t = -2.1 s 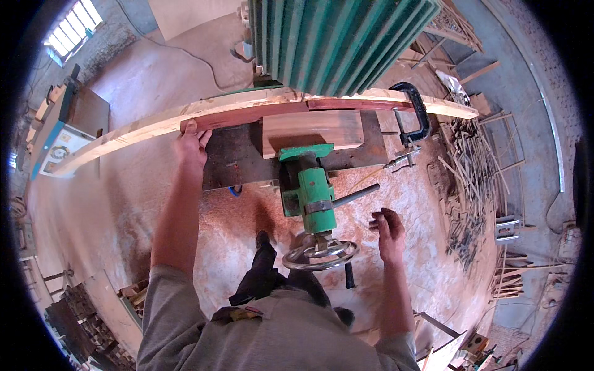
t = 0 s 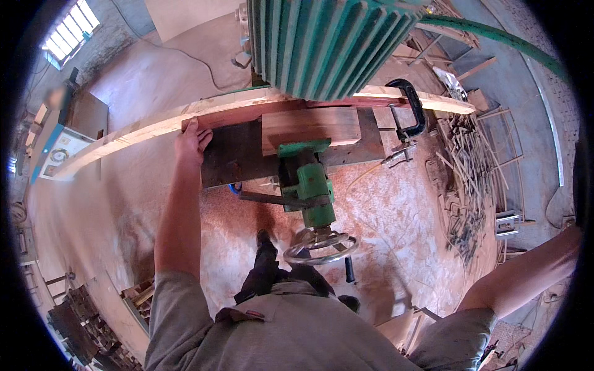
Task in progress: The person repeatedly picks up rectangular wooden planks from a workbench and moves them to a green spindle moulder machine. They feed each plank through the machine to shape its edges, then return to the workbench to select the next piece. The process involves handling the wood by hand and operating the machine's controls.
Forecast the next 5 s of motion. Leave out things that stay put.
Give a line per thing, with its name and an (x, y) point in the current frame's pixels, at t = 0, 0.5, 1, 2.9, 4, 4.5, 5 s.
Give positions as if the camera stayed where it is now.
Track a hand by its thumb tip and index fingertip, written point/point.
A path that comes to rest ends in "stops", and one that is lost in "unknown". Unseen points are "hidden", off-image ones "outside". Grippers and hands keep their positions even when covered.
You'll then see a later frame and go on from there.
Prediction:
dark red wooden plank: (243, 113) (243, 114) (243, 113) (243, 113) (149, 133) (188, 175) (199, 136)
left hand: (194, 119)/(196, 121) (194, 119)/(196, 121) (193, 119)/(195, 123) (218, 118)/(221, 121) (126, 139)/(132, 137) (186, 188)/(179, 162) (140, 163)/(148, 158)

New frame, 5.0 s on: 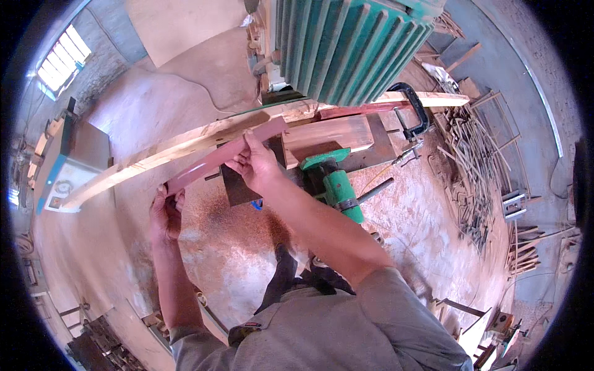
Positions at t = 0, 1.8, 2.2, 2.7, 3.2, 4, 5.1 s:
dark red wooden plank: (223, 155) (190, 183) (196, 197) (205, 169) (214, 147) (217, 141) (225, 138)
metal air blow gun: (409, 151) (410, 153) (452, 131) (417, 123) (422, 136) (417, 147) (416, 148)
left hand: (163, 186)/(170, 181) (135, 228)/(144, 222) (146, 242)/(152, 235) (149, 209)/(155, 204) (155, 177)/(160, 170) (162, 160)/(169, 159) (164, 148)/(169, 147)
right hand: (249, 131)/(242, 140) (411, 153)/(406, 149) (443, 131)/(438, 132) (406, 127)/(407, 133) (418, 147)/(412, 141) (420, 159)/(413, 152) (424, 151)/(419, 143)

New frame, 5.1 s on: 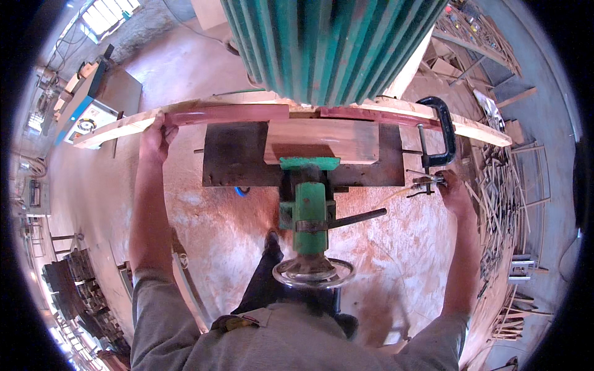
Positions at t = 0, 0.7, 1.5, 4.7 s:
dark red wooden plank: (225, 114) (255, 115) stops
metal vise locking lever: (358, 218) (358, 218) (304, 218) (266, 211)
left hand: (161, 113)/(167, 113) (197, 117)/(201, 116) (207, 119)/(210, 118) (212, 138)/(214, 136)
right hand: (442, 186)/(439, 174) (450, 184)/(456, 167) (334, 184)/(316, 187) unknown

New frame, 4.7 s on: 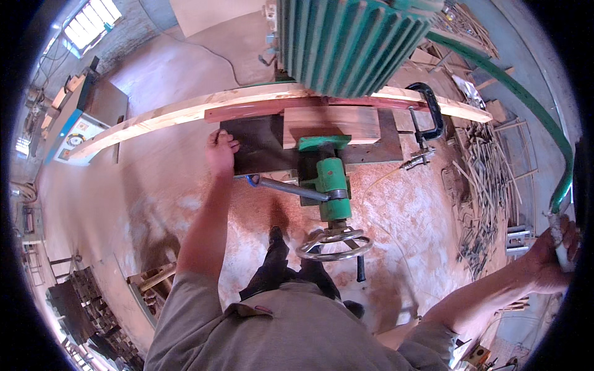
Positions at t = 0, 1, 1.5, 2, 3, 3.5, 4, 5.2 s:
dark red wooden plank: (265, 107) (265, 107) (265, 107) (272, 105) (242, 113) (187, 128) (392, 301) outside
left hand: (223, 133)/(224, 131) (224, 133)/(224, 129) (217, 125)/(223, 127) (221, 111)/(227, 113) (192, 121)/(197, 118) (124, 166)/(129, 150) (336, 283)/(345, 274) outside

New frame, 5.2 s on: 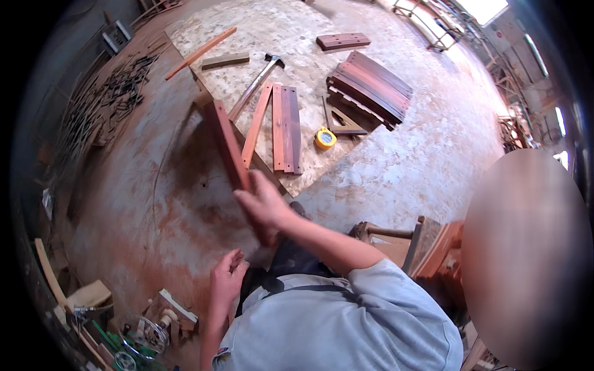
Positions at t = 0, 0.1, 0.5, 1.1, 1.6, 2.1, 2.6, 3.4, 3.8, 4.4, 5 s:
dark red wooden plank: (238, 169) (264, 145) (352, 106) (358, 99) (356, 99) (358, 98) (362, 101) stops
left hand: (243, 264)/(237, 250) (249, 251)/(242, 240) (259, 209)/(250, 204) (252, 203)/(246, 202) (257, 191)/(251, 191) (256, 192)/(250, 191) (277, 178)/(266, 173) (264, 179)/(261, 181) (262, 181)/(261, 182) (255, 185)/(251, 184) (256, 184)/(249, 183)
right hand: (240, 192)/(247, 177) (281, 168)/(285, 155) (371, 126)/(373, 114) (376, 114)/(376, 104) (373, 112)/(375, 103) (375, 111)/(377, 101) (354, 151)/(355, 145) (355, 154)/(354, 150) (352, 156)/(351, 153) (349, 157)/(348, 155) (347, 154)/(346, 152)

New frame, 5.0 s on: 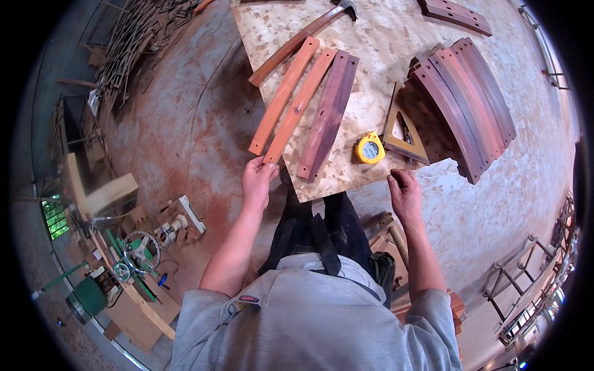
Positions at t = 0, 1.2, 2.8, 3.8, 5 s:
orange wooden plank with knot: (299, 106) (295, 101) (304, 99) stops
dark mortised wooden plank: (457, 19) (457, 19) (461, 16) (428, 10) outside
left hand: (271, 164)/(267, 157) (266, 157)/(261, 149) (278, 174)/(277, 164) (282, 171)/(281, 162) (246, 216)/(243, 208)
right hand: (391, 178)/(392, 173) (390, 179)/(392, 174) (437, 12)/outside (398, 20)/(397, 16) outside

